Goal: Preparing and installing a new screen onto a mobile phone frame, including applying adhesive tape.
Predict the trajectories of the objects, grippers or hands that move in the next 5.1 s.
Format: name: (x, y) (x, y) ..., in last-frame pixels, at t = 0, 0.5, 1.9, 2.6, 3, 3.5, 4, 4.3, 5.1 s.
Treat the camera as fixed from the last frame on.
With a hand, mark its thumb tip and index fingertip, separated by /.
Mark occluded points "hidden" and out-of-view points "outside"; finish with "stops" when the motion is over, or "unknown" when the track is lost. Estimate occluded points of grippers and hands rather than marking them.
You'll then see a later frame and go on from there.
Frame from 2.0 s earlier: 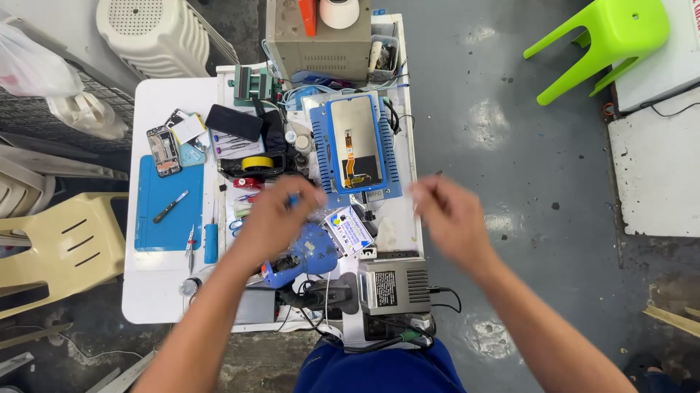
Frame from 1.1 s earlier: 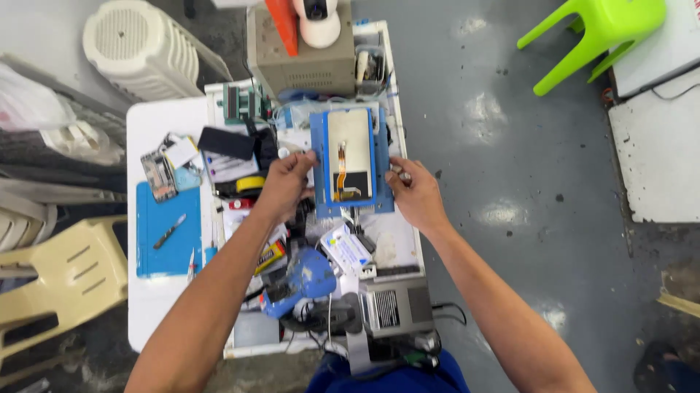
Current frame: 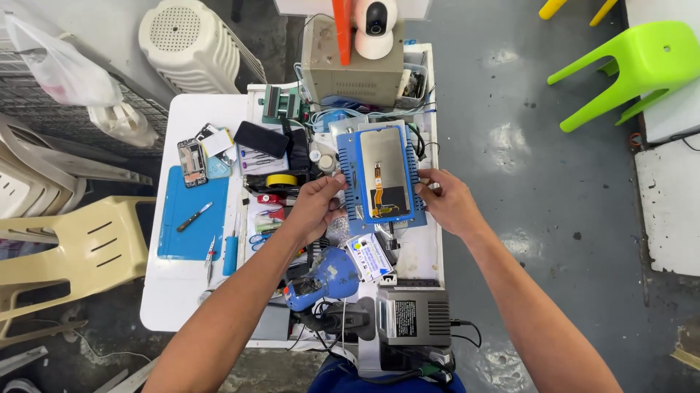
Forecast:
small blue and white wire spool: hidden hidden hidden (331, 384) (335, 380) (334, 365) (332, 380) (325, 378) (321, 376)
small beige tape wad: (434, 187) (434, 185) (387, 364) (386, 361) (386, 358) (383, 358) (388, 374) (396, 370) (362, 363)
left hand: (346, 176)/(349, 187) (344, 180)/(348, 191) (378, 386)/(383, 392) (373, 383)/(368, 380) (374, 375)/(373, 364) (369, 361)/(373, 352) (375, 378)/(379, 376) (367, 373)/(371, 372) (355, 371)/(358, 372)
right hand: (419, 188)/(412, 175) (421, 185)/(413, 172) (393, 391)/(381, 381) (386, 372)/(389, 374) (397, 361)/(385, 351) (394, 362)/(373, 340) (397, 379)/(391, 366) (401, 372)/(402, 364) (362, 388)/(361, 368)

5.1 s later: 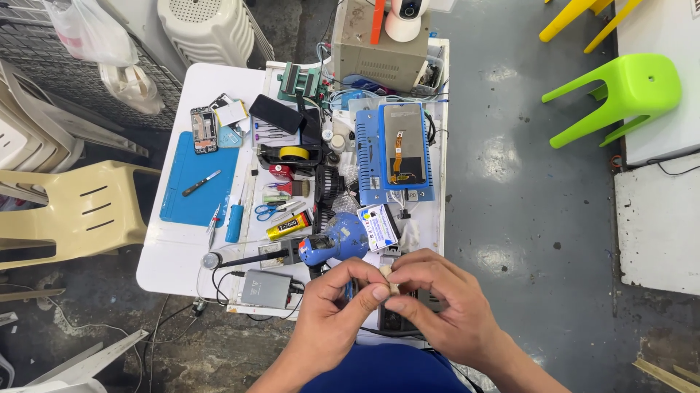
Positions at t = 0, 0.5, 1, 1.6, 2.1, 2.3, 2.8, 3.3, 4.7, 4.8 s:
small blue and white wire spool: (350, 290) (353, 290) (364, 299) (357, 293) (363, 276) (377, 283) (379, 278) (382, 285) (388, 286) (391, 287)
small beige tape wad: (389, 279) (397, 274) (414, 284) (424, 300) (405, 300) (415, 259) (415, 262) (438, 267) (425, 325) (427, 317)
left hand: (383, 286)/(383, 290) (392, 284)/(389, 285) (389, 303)/(388, 304) (396, 318)/(405, 299) (401, 279)/(397, 291) (412, 279)/(416, 282) (408, 272)/(404, 246) (406, 298)/(426, 262) (420, 289)/(427, 280) (418, 287)/(420, 280)
right hand: (389, 299)/(389, 282) (400, 280)/(392, 268) (423, 281)/(408, 277) (436, 292)/(416, 291) (411, 301)/(415, 296) (416, 267)/(411, 246) (428, 261)/(418, 257) (450, 262)/(442, 258) (432, 320)/(429, 325) (433, 301)/(437, 309)

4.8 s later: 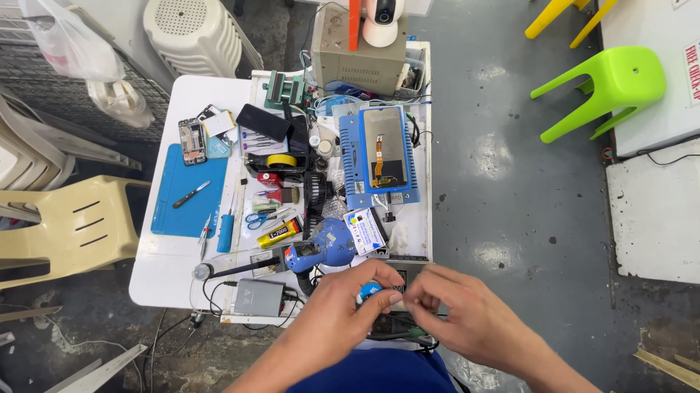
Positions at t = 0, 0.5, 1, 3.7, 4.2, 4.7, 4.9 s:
small blue and white wire spool: (370, 294) (382, 289) (382, 269) (377, 286) (370, 298) (368, 294) (361, 288)
small beige tape wad: (406, 321) (416, 283) (413, 333) hidden (424, 272) (429, 237) (425, 225)
left hand: (396, 292)/(398, 285) (400, 289)/(403, 281) (395, 265)/(396, 258) (408, 295)/(408, 286) (375, 292)/(376, 284) (372, 294)/(379, 285) (385, 284)/(383, 275)
right hand: (413, 305)/(416, 313) (428, 279)/(423, 279) (418, 327)/(420, 329) (411, 287)/(419, 295) (428, 273)/(418, 272) (430, 237)/(422, 238) (426, 223)/(419, 228)

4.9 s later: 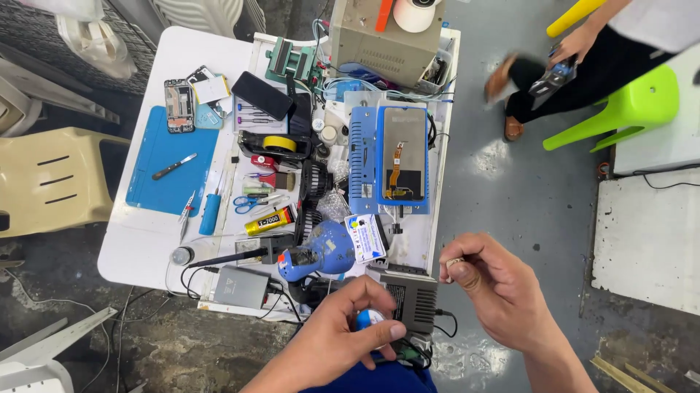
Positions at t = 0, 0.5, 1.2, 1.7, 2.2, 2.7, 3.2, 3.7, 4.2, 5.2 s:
small blue and white wire spool: (369, 322) (350, 273) (369, 288) (370, 296) (349, 263) (341, 125) (341, 124) (346, 112) (373, 69) (367, 75)
small beige tape wad: (453, 265) (456, 207) (463, 205) (465, 230) (455, 198) (410, 75) (411, 72) (428, 74) (458, 98) (451, 100)
left hand: (397, 323)/(393, 308) (346, 248)/(348, 254) (378, 279)/(366, 210) (382, 296)/(338, 209) (383, 248)/(377, 269) (367, 108)/(355, 133) (365, 113)/(352, 134) (372, 108)/(357, 123) (397, 84)/(390, 91) (389, 93)/(381, 96)
right hand: (455, 265)/(443, 266) (456, 207)/(449, 207) (464, 207)/(457, 206) (468, 232)/(455, 228) (453, 199)/(448, 199) (408, 68)/(406, 73) (410, 69)/(409, 76) (426, 71)/(425, 78) (460, 94)/(454, 103) (454, 98)/(447, 108)

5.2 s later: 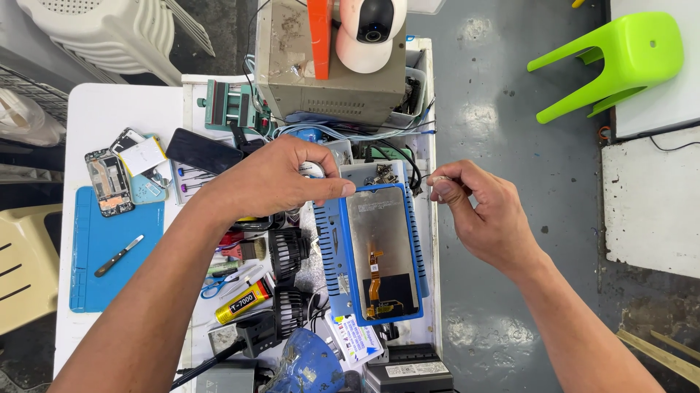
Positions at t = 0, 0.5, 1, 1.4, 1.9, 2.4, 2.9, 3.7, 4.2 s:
small blue and white wire spool: (312, 170) (309, 174) (307, 177) (304, 185) (298, 190) (303, 181) stops
small beige tape wad: (436, 180) (434, 181) (433, 195) (432, 195) (431, 206) (425, 222) (443, 205) (446, 206) (436, 220)
left hand: (348, 191)/(338, 194) (345, 192)/(339, 195) (344, 192)/(338, 197) (338, 199)/(335, 205) (324, 197)/(332, 200) (331, 195)/(334, 192) stops
right hand: (440, 177)/(433, 189) (438, 178)/(431, 191) (437, 191)/(429, 203) (436, 192)/(428, 206) (436, 201)/(427, 214) (431, 221)/(420, 232) (450, 205)/(442, 220) (452, 204)/(444, 219) (441, 218)/(430, 229)

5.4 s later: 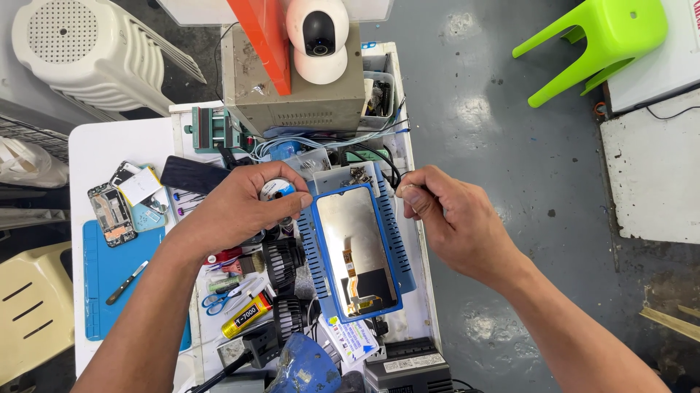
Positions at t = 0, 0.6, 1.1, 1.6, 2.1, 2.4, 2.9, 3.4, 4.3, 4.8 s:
small blue and white wire spool: (278, 191) (279, 192) (278, 189) (282, 175) (285, 183) (285, 181) (288, 169) (287, 173) (276, 188) (280, 160)
small beige tape wad: (407, 190) (409, 192) (397, 217) (392, 228) (394, 232) (397, 231) (395, 235) (395, 233) stops
left hand: (303, 200)/(308, 197) (302, 202)/(308, 199) (303, 199)/(308, 195) (310, 192)/(314, 186) (316, 197)/(315, 197) (314, 192)/(309, 197) (318, 184)/(317, 186) (317, 186)/(311, 196) (307, 198)/(302, 209) (311, 168)/(308, 177)
right hand: (411, 186)/(405, 201) (414, 188)/(409, 204) (402, 214)/(391, 225) (397, 228)/(384, 231) (401, 235)/(397, 241) (403, 234)/(400, 245) (398, 236)/(394, 245) (397, 236)/(393, 246) (395, 227)/(393, 237) (394, 230)/(391, 240)

